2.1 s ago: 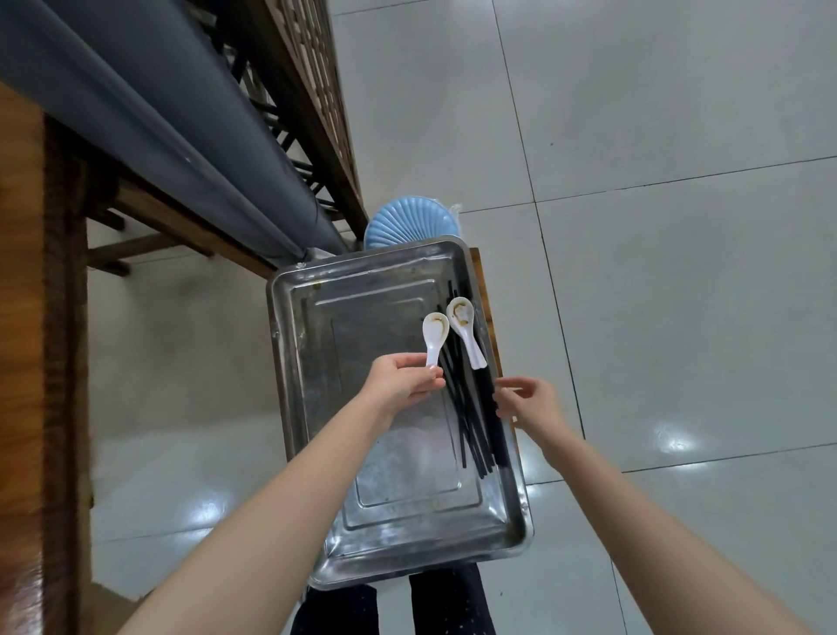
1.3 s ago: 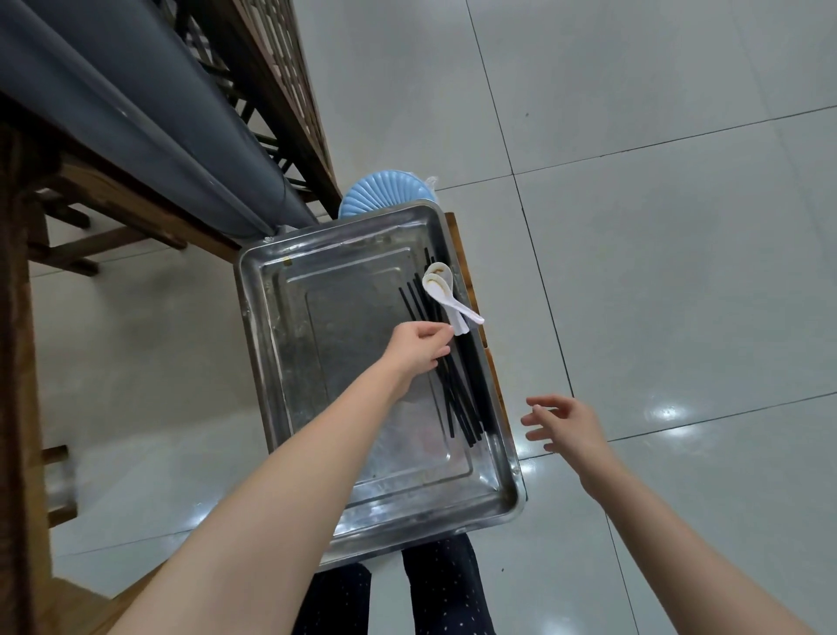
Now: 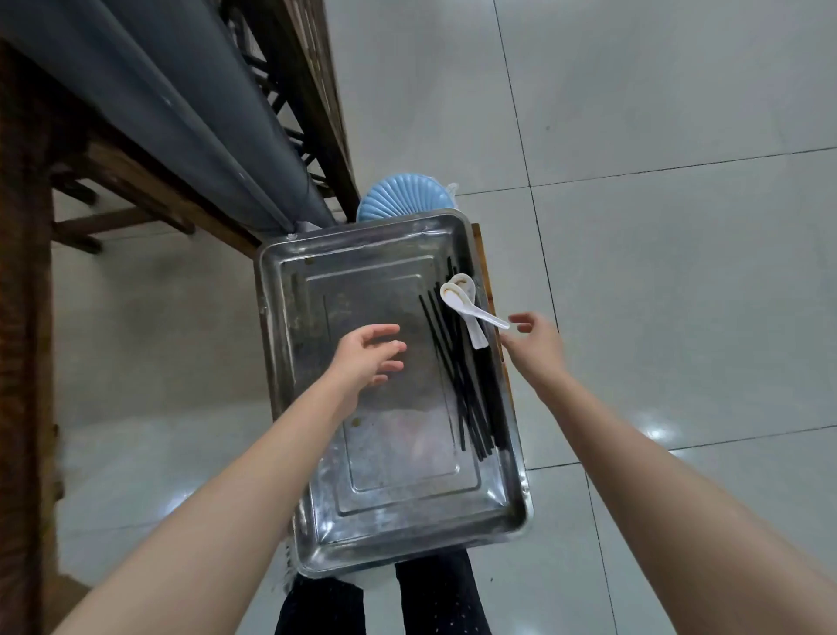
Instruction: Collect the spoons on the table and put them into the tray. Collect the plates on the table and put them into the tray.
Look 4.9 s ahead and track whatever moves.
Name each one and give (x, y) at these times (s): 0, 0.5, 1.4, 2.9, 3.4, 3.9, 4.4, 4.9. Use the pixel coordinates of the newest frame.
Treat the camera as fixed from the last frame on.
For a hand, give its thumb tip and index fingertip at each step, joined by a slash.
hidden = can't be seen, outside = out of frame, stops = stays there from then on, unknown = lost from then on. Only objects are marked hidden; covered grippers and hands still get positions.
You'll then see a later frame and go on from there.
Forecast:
white ceramic spoon: (466, 304) (462, 304) (478, 392) hidden hidden (461, 404) stops
left hand: (398, 342)/(399, 329) (391, 351)/(391, 339) (359, 411)/(360, 394) unknown
right hand: (500, 329)/(508, 318) (493, 328)/(492, 320) (492, 446)/(495, 434) unknown

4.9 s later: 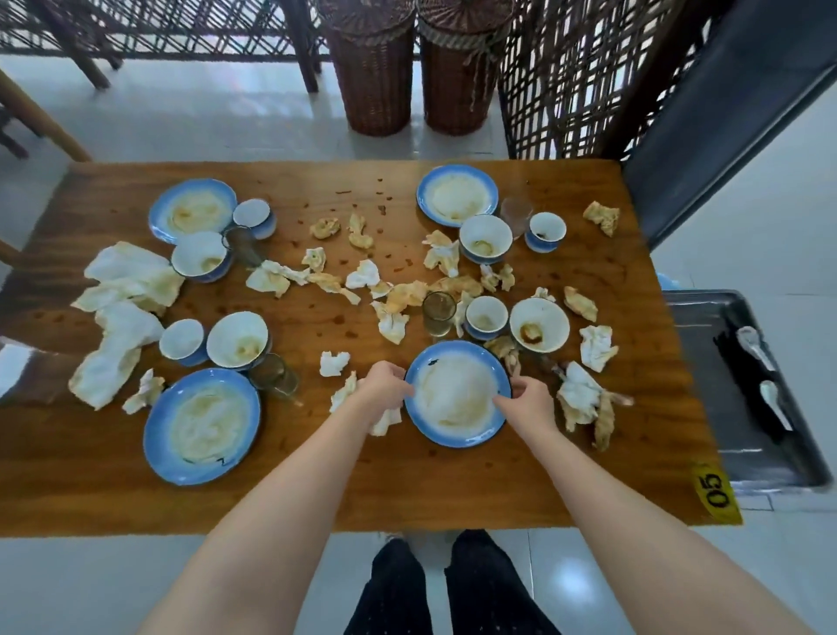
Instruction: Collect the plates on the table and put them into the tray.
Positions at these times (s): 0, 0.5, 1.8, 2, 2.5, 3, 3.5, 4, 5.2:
blue-rimmed plate with dark speck: (456, 393) (416, 387) (217, 424) (220, 423) (217, 417) stops
blue-rimmed plate with brown ring stain: (458, 195) (458, 195) (458, 195) (458, 195) (458, 195) (458, 195) (458, 195) (457, 196) (300, 141)
left hand: (408, 393)/(395, 371) (361, 397)/(356, 374) (139, 453)/(142, 427) (141, 449)/(147, 422) (141, 404)/(154, 375) (236, 308)/(246, 277) (376, 218)/(381, 201) (418, 209)/(404, 196) (257, 162)/(256, 147)
right hand: (495, 395)/(507, 381) (453, 388)/(466, 372) (225, 426)/(250, 403) (226, 423)/(255, 400) (241, 393)/(251, 377) (350, 287)/(357, 272) (481, 199)/(480, 185) (492, 196)/(495, 187) (339, 136)/(329, 117)

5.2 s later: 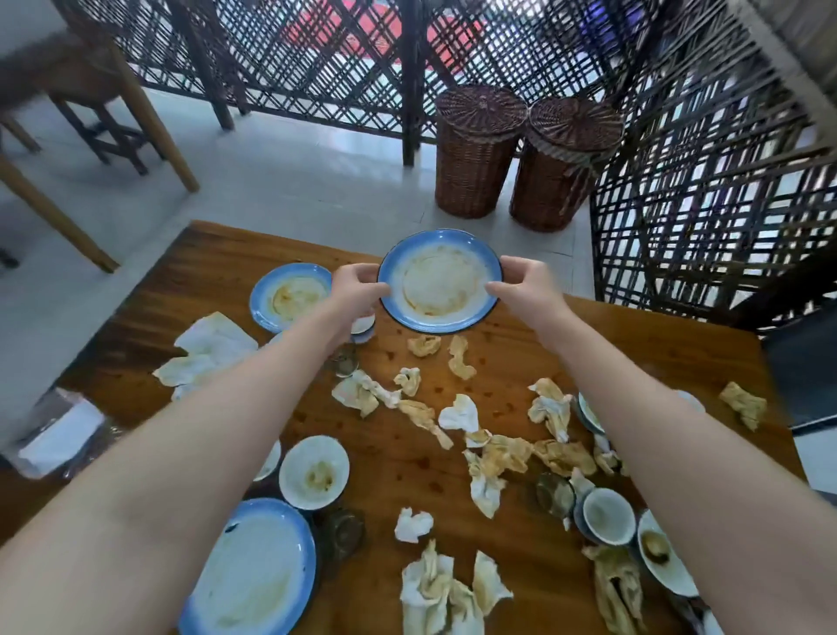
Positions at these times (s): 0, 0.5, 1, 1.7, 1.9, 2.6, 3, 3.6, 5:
blue-rimmed plate with brown ring stain: (439, 280) (276, 275) (281, 284) (293, 296) (288, 295) (299, 277) (412, 363) outside outside
left hand: (388, 291)/(387, 270) (226, 289)/(235, 271) (242, 295)/(243, 278) (257, 304)/(252, 288) (257, 306)/(260, 298) (260, 283)/(260, 262) (361, 369)/(366, 326) outside/(718, 599) outside
right hand: (484, 287)/(479, 264) (314, 275)/(323, 260) (304, 283)/(313, 274) (322, 298)/(334, 294) (317, 297)/(334, 290) (335, 292)/(352, 272) (455, 404)/(474, 360) outside outside

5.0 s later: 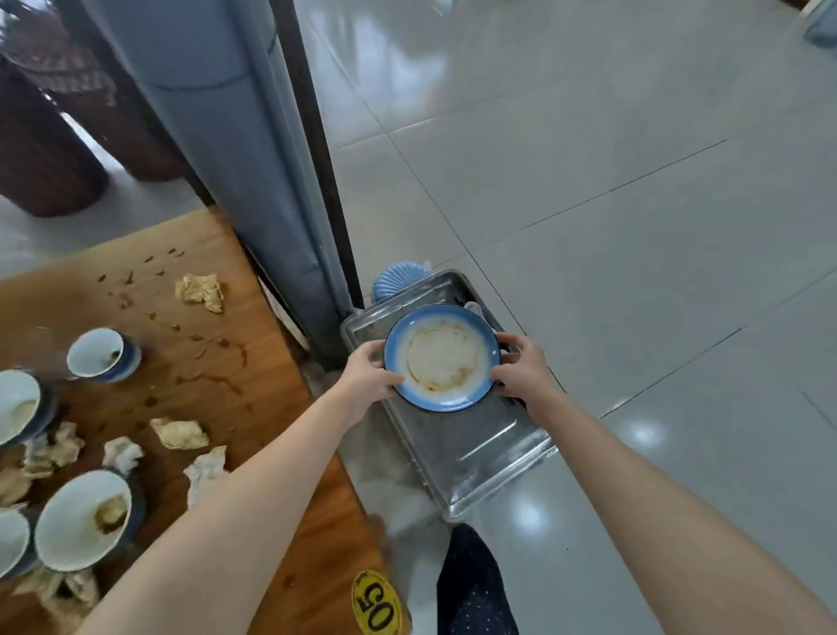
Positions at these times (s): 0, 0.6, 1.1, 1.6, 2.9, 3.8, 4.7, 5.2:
blue-rimmed plate with brown ring stain: (442, 357) (443, 373) (451, 372) stops
left hand: (406, 378)/(387, 345) (415, 394)/(405, 375) (428, 395)/(428, 370) (418, 371)/(400, 356) outside outside outside outside
right hand: (488, 378)/(488, 341) (474, 384)/(474, 355) (475, 374)/(479, 357) (475, 350)/(476, 335) outside outside outside outside

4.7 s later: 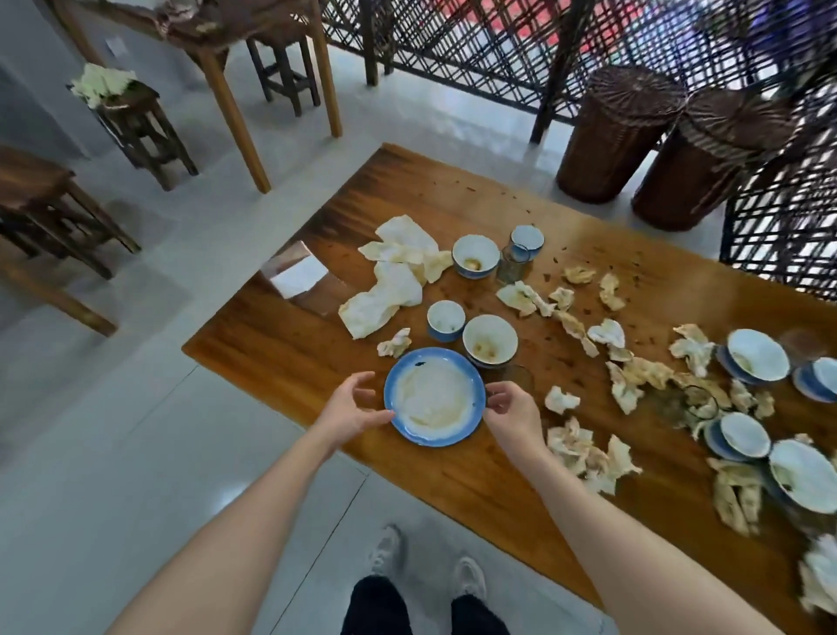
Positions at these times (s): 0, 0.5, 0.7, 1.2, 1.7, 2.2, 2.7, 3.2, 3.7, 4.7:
blue-rimmed plate with dark speck: (434, 397) (435, 400) (435, 400) (425, 399) (466, 327) (717, 444) outside outside outside outside
left hand: (399, 410)/(376, 374) (400, 408)/(389, 375) (397, 402)/(389, 377) (386, 404)/(385, 374) (426, 326)/(425, 293) (658, 426)/(658, 377) outside outside outside outside
right hand: (478, 406)/(484, 390) (463, 429)/(485, 408) (462, 433)/(483, 410) (447, 432)/(474, 407) (492, 364)/(526, 331) (749, 502)/(811, 477) outside outside outside outside

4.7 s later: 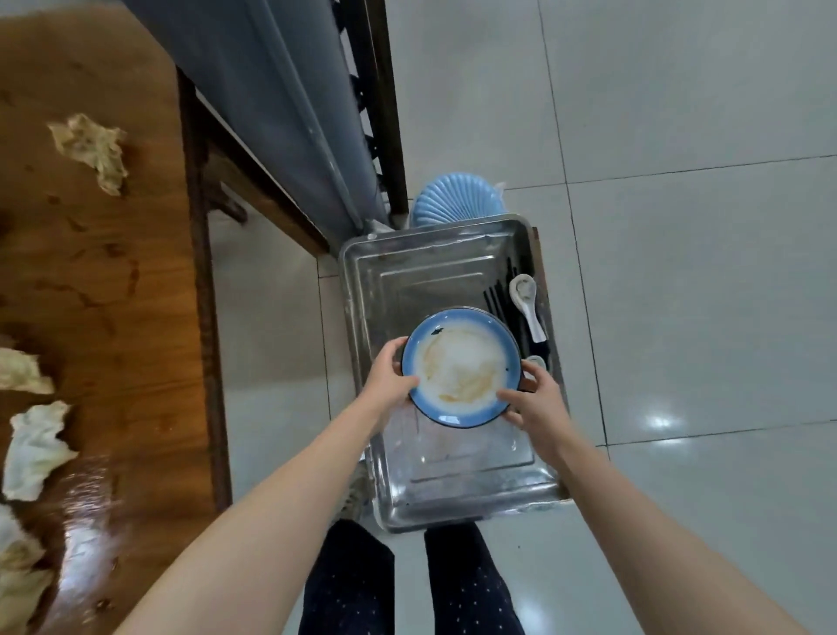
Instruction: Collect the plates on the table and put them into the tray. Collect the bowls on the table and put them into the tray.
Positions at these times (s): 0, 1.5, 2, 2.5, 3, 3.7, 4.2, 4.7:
left hand: (415, 382)/(410, 342) (317, 382)/(302, 330) outside outside outside outside outside outside
right hand: (495, 395)/(510, 364) (487, 366)/(487, 312) (208, 481)/(205, 370) outside outside outside outside outside

